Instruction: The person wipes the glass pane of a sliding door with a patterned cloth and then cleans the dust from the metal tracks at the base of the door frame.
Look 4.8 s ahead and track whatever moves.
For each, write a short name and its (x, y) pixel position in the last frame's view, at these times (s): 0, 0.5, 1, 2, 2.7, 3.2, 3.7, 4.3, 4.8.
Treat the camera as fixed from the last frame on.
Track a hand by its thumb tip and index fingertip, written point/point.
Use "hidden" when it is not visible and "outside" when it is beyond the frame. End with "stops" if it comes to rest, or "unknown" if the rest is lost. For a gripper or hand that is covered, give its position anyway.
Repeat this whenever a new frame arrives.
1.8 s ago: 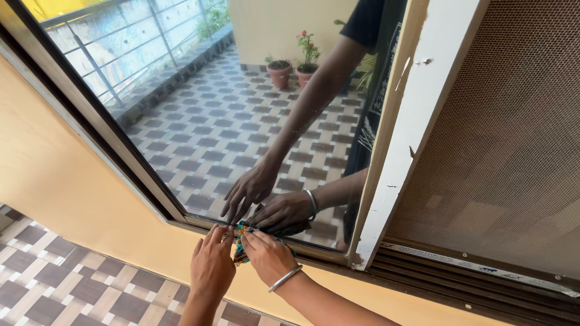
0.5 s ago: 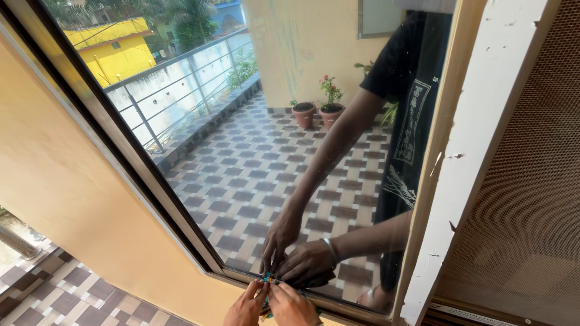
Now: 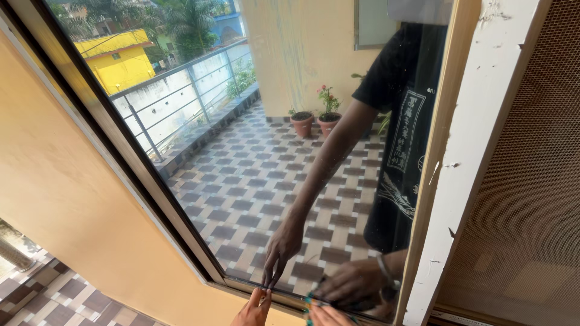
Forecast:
teal and yellow patterned cloth: (293, 306) (318, 308) (345, 310) (308, 289) (306, 296) (284, 307) (285, 321) (321, 306) (326, 301)
left hand: (262, 307)/(269, 290) (264, 301)/(269, 288) (261, 304)/(267, 290) (265, 306)/(271, 287) (285, 306)/(279, 290) (287, 302)/(281, 299) outside/(292, 322) (353, 323)/(346, 309) outside/(355, 311)

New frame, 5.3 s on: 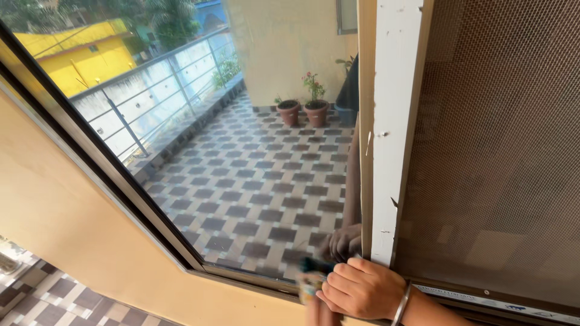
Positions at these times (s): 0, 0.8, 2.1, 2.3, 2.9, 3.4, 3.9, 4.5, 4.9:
teal and yellow patterned cloth: (311, 286) (306, 281) (289, 275) (244, 267) (265, 274) (316, 285) (326, 287) (323, 288) (263, 272)
left hand: (305, 290)/(303, 271) (288, 292)/(290, 279) (291, 300)/(293, 283) (248, 287)/(254, 279) (264, 298)/(266, 282) (330, 314)/(331, 302) (356, 315)/(353, 301) (342, 309)/(341, 297) (264, 292)/(265, 277)
right hand: (320, 292)/(330, 285) (321, 288)/(331, 280) (332, 290)/(350, 288) (331, 291)/(351, 290) (334, 294)/(355, 294) (333, 294)/(348, 292) (332, 295)/(347, 291) (329, 292)/(345, 289) (330, 292)/(349, 293)

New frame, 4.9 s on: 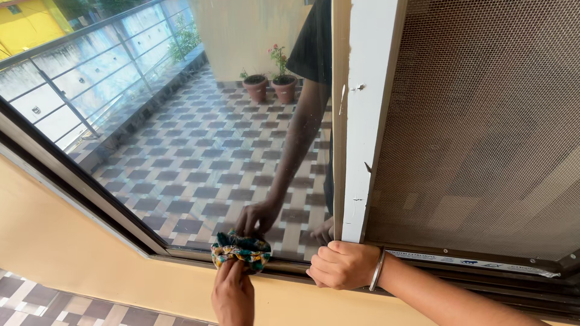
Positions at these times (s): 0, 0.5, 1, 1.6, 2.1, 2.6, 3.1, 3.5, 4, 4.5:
teal and yellow patterned cloth: (240, 255) (250, 257) (295, 263) (298, 264) (284, 258) (213, 251) (267, 260) (282, 258) (260, 255) (275, 256)
left hand: (243, 275)/(243, 261) (254, 277)/(255, 260) (312, 288)/(312, 276) (313, 294)/(311, 286) (301, 279)/(300, 277) (227, 266)/(227, 257) (272, 281)/(273, 272) (304, 285)/(304, 280) (271, 274)/(267, 267) (296, 279)/(290, 267)

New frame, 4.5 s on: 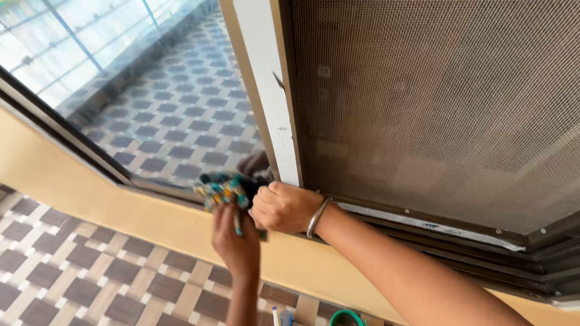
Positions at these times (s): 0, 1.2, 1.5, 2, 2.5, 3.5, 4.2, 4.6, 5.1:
teal and yellow patterned cloth: (224, 195) (188, 191) (213, 196) (237, 201) (191, 194) (196, 195) (178, 190) (223, 204) (238, 203)
left hand: (243, 218)/(238, 207) (202, 209)/(198, 198) (220, 215)/(216, 197) (251, 224)/(247, 211) (209, 211)/(201, 198) (207, 211)/(196, 196) (194, 209)/(184, 198) (232, 220)/(220, 208) (257, 223)/(248, 212)

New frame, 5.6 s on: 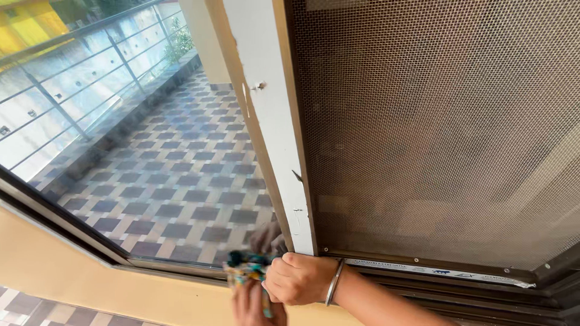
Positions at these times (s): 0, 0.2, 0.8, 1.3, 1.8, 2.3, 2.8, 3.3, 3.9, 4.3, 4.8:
teal and yellow patterned cloth: (246, 273) (238, 275) (219, 273) (242, 272) (211, 269) (180, 263) (231, 270) (217, 274) (222, 274) (154, 265) (184, 268)
left hand: (270, 293)/(255, 280) (250, 291)/(234, 277) (237, 285)/(220, 273) (259, 288)/(245, 278) (237, 285)/(226, 280) (199, 275)/(189, 270) (259, 288)/(248, 277) (233, 274)/(223, 279) (234, 267)/(225, 276) (167, 262)/(161, 271) (196, 265)/(191, 274)

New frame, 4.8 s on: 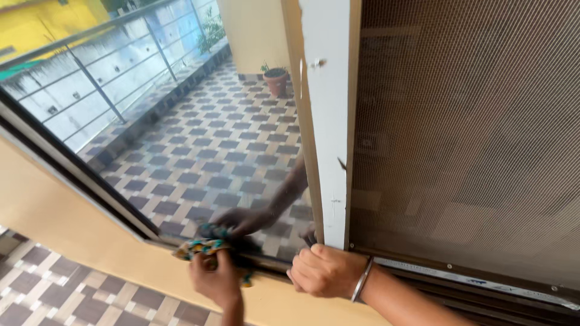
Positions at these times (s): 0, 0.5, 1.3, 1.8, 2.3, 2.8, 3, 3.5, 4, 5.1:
teal and yellow patterned cloth: (207, 250) (269, 263) (215, 248) (247, 259) (266, 262) (231, 251) (268, 261) (242, 257) (325, 267) (442, 284)
left hand: (219, 248)/(213, 257) (291, 268)/(281, 274) (229, 245)/(222, 257) (260, 256)/(257, 267) (287, 266)/(281, 276) (243, 249)/(240, 260) (288, 264)/(283, 274) (252, 255)/(250, 266) (339, 282)/(331, 280) (365, 302)/(372, 270)
right hand: (290, 273)/(306, 269) (288, 270)/(305, 266) (289, 270)/(308, 266) (289, 267)/(308, 267) (290, 271)/(310, 269) (291, 267)/(312, 266) (293, 268)/(313, 265) (290, 270)/(311, 268) outside/(376, 304) (445, 307)/(447, 286)

